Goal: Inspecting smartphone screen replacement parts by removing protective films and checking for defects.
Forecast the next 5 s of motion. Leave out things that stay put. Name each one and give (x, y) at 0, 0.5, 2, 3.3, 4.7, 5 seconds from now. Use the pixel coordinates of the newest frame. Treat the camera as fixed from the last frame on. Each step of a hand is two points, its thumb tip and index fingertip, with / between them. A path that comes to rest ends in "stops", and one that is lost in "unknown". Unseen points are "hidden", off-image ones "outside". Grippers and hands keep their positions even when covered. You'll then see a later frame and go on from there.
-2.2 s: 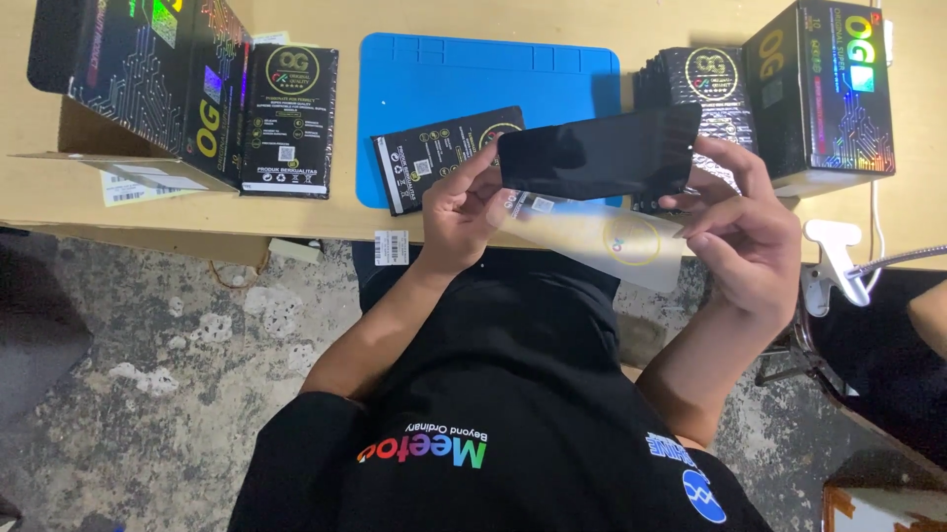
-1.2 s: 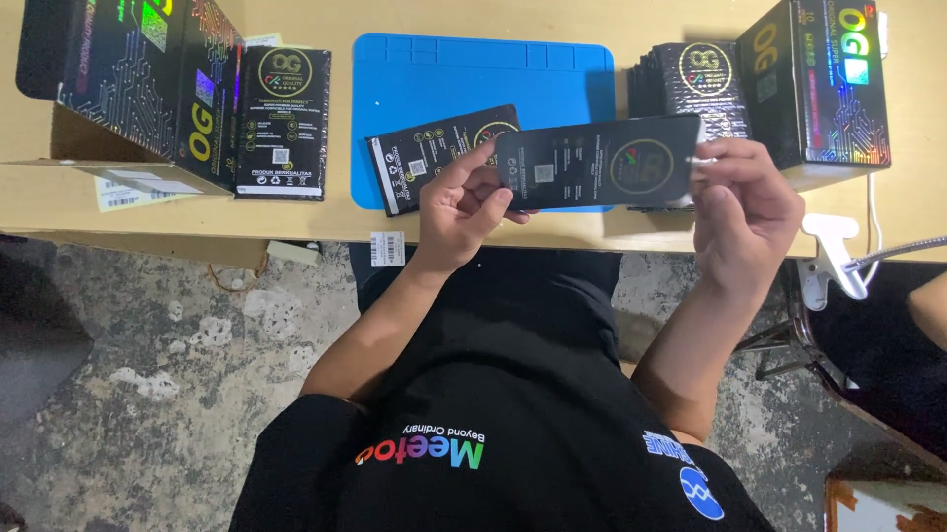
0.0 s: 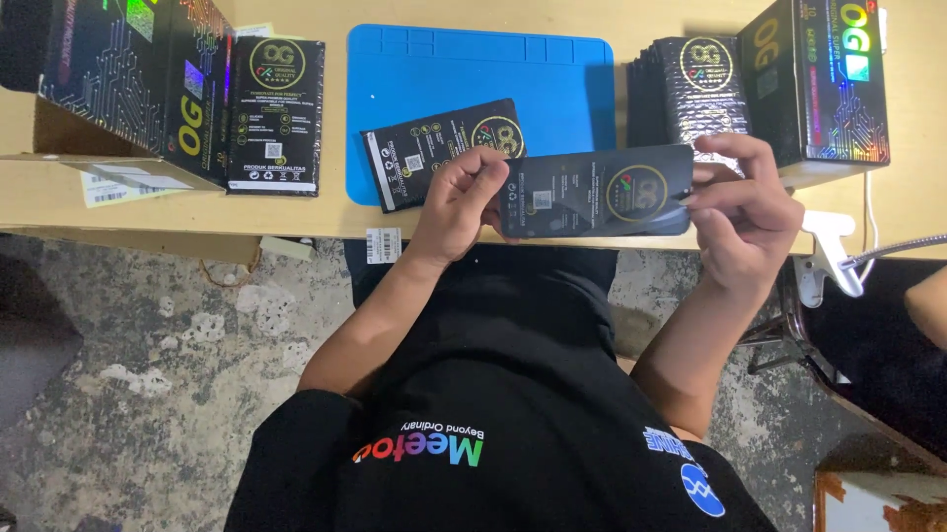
smartphone replacement screen with printed film: (596, 192) (602, 194) (607, 219) (584, 104) (612, 150) (613, 149)
left hand: (502, 167)/(514, 180) (510, 177)/(520, 187) (536, 205)/(537, 215) (523, 189)/(515, 174) (535, 216)/(529, 196) (536, 216)/(529, 194)
right hand: (698, 202)/(690, 203) (704, 170)/(698, 170) (733, 192)/(731, 199) (551, 272)/(531, 180) (681, 178)/(656, 161) (659, 167)/(636, 148)

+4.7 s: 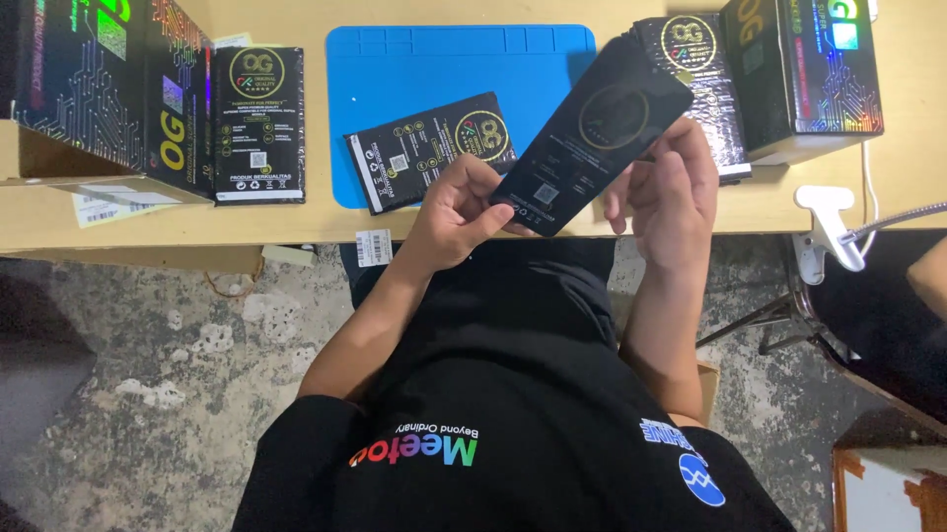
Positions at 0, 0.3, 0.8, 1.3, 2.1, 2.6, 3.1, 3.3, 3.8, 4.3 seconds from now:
smartphone replacement screen with printed film: (592, 137) (593, 136) (562, 103) (595, 145) (594, 146) (575, 114) (583, 118) (576, 116) (585, 127) (593, 137)
left hand: (519, 209)/(512, 189) (520, 209)/(512, 187) (502, 188)/(491, 165) (520, 199)/(528, 158) (514, 201)/(523, 164) (521, 197)/(519, 150) (531, 203)/(523, 171) (530, 200)/(522, 169) (530, 204)/(526, 173) (535, 210)/(530, 183)
right hand: (662, 162)/(637, 146) (640, 152)/(616, 133) (624, 143)/(613, 126) (601, 144)/(599, 173) (578, 215)/(599, 151) (577, 144)/(577, 119) (625, 119)/(579, 127) (665, 120)/(579, 118) (627, 132)/(594, 97) (608, 140)/(607, 121)

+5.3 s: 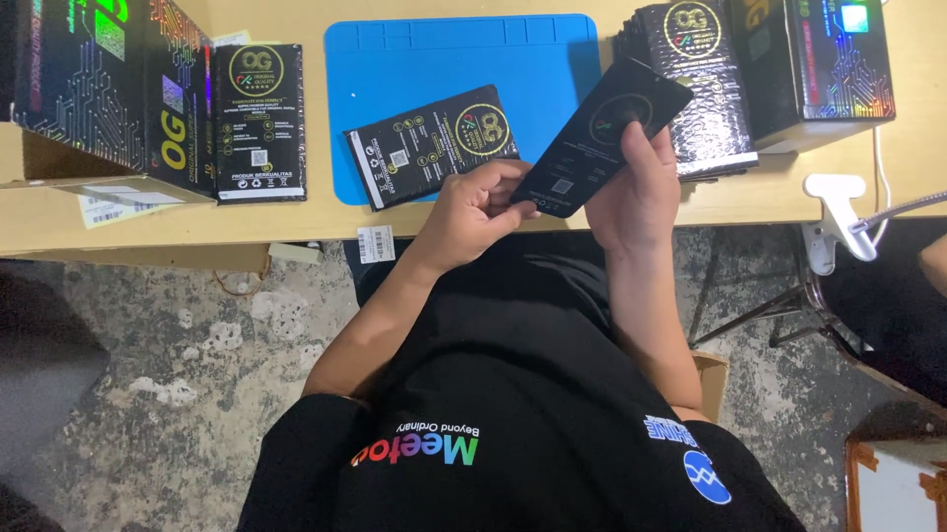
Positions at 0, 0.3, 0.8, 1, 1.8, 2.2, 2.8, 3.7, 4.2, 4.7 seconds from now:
smartphone replacement screen with printed film: (601, 139) (599, 135) (603, 143) (603, 139) (552, 192) (540, 194) (592, 145) (605, 130) (606, 135) (547, 105)
left hand: (538, 207)/(538, 173) (536, 203)/(537, 174) (540, 208)/(538, 176) (535, 206)/(536, 177) (520, 155)/(524, 105) (521, 144)/(531, 133) (503, 165)/(550, 146) (514, 157)/(558, 149) (532, 174)/(549, 161) (537, 190)/(551, 179)
right hand: (634, 126)/(626, 115) (676, 117)/(623, 97) (658, 126)/(633, 111) (680, 125)/(625, 102) (565, 182)/(557, 152) (559, 193)/(545, 162) (609, 147)/(611, 118) (625, 133)/(637, 103) (621, 132)/(633, 99) (607, 151)/(601, 69)

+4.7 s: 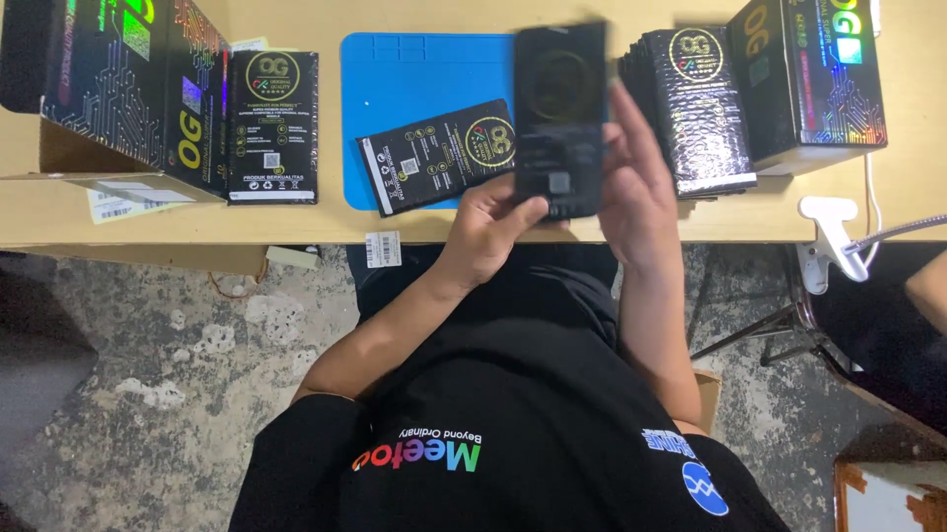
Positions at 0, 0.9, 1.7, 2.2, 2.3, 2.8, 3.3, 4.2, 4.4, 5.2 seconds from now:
smartphone replacement screen with printed film: (559, 121) (496, 110) (502, 103) (522, 118) (512, 125) (479, 117) (251, 106) (233, 121) (244, 124) (545, 164)
small white barcode sticker: (389, 248) (389, 248) (389, 248) (389, 248) (389, 248) (389, 248) (389, 248) (389, 248) (389, 248) (564, 187)
left hand: (548, 202)/(560, 192) (539, 180)/(546, 167) (534, 187)/(544, 167) (527, 193)/(478, 117) (531, 199)/(467, 122) (512, 196)/(482, 114) (326, 217)/(242, 110) (314, 239)/(217, 112) (316, 234)/(232, 103) (505, 237)/(533, 146)
right hand: (617, 167)/(612, 90) (596, 148)/(547, 160) (607, 154)/(555, 142) (562, 177)/(550, 155) (555, 180)/(544, 151) (492, 235)/(503, 154) (503, 270)/(468, 209) (468, 291)/(400, 261) (471, 290)/(401, 261) (558, 205)/(589, 205)

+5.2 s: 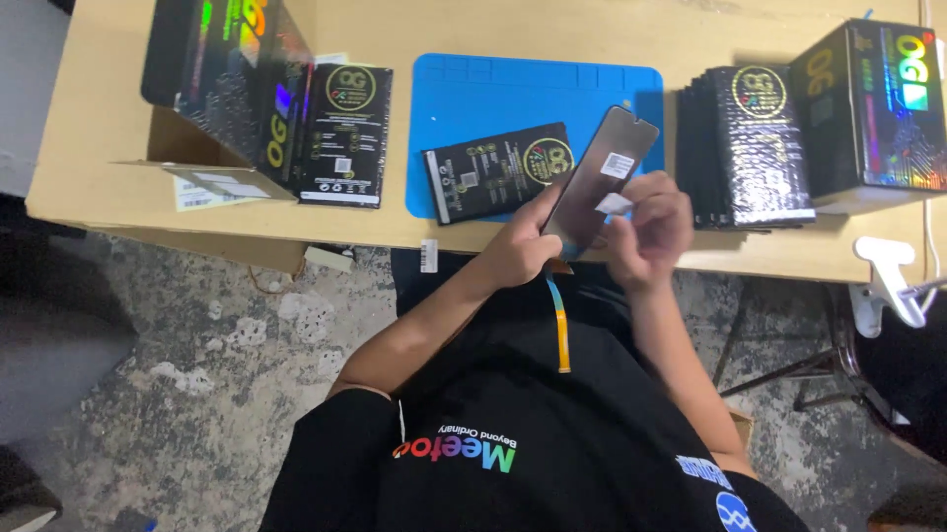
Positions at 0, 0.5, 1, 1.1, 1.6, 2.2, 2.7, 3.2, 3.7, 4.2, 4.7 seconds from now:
smartphone replacement screen with printed film: (598, 180) (618, 193) (617, 194) (619, 194) (616, 193) (622, 202) (614, 197) (607, 190) (559, 153) (509, 129) (519, 129)
small white barcode sticker: (614, 204) (609, 198) (605, 197) (607, 196) (606, 196) (601, 199) (592, 196) (584, 194) (538, 155) (496, 132) (504, 132)
left hand: (552, 248)/(587, 163) (559, 247)/(614, 186) (564, 246)/(626, 183) (566, 251)/(625, 189) (567, 244)/(626, 175) (555, 252)/(619, 198) (558, 248)/(611, 192) (558, 244)/(600, 189) (541, 228)/(561, 149) (514, 198)/(500, 118) (517, 204)/(506, 122)
right hand: (610, 220)/(639, 223) (617, 195)/(627, 224) (611, 198)/(622, 218) (611, 197)/(621, 215) (601, 194)/(626, 216) (607, 191)/(728, 145) (609, 187)/(707, 129) (608, 186)/(699, 124) (613, 192)/(653, 140) (611, 256)/(580, 256) (614, 254)/(574, 244)

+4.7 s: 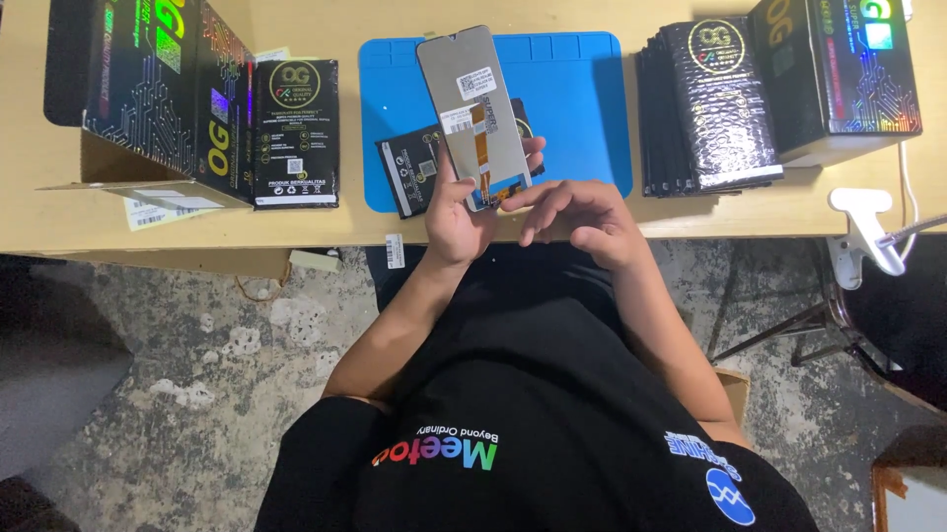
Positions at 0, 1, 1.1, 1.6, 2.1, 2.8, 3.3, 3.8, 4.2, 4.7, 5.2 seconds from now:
smartphone replacement screen with printed film: (473, 117) (486, 114) (487, 113) (542, 97) (600, 114) (628, 131) (732, 152) (755, 146) (663, 174) hidden hidden
black OG bubble pouch: (441, 163) (441, 163) (441, 163) (441, 163) (441, 163) (468, 175) (496, 199) (557, 198) (573, 187) (641, 172) (656, 95)
left hand: (480, 195)/(459, 110) (497, 194)/(475, 111) (499, 191)/(478, 108) (509, 176)/(528, 97) (555, 190)/(587, 113) (501, 216)/(483, 124) (521, 240)/(533, 145) (586, 238)/(573, 138) (588, 235)/(575, 122) (611, 243)/(584, 109) (612, 212)/(543, 82)
right hand: (577, 240)/(537, 232) (568, 237)/(538, 228) (573, 230)/(543, 210) (564, 199)/(566, 121) (588, 170)/(577, 128) (631, 164)/(629, 143) (715, 204)/(720, 173) (699, 194)/(708, 154) (646, 209)/(638, 174) (652, 259)/(732, 142) (635, 207)/(637, 166)

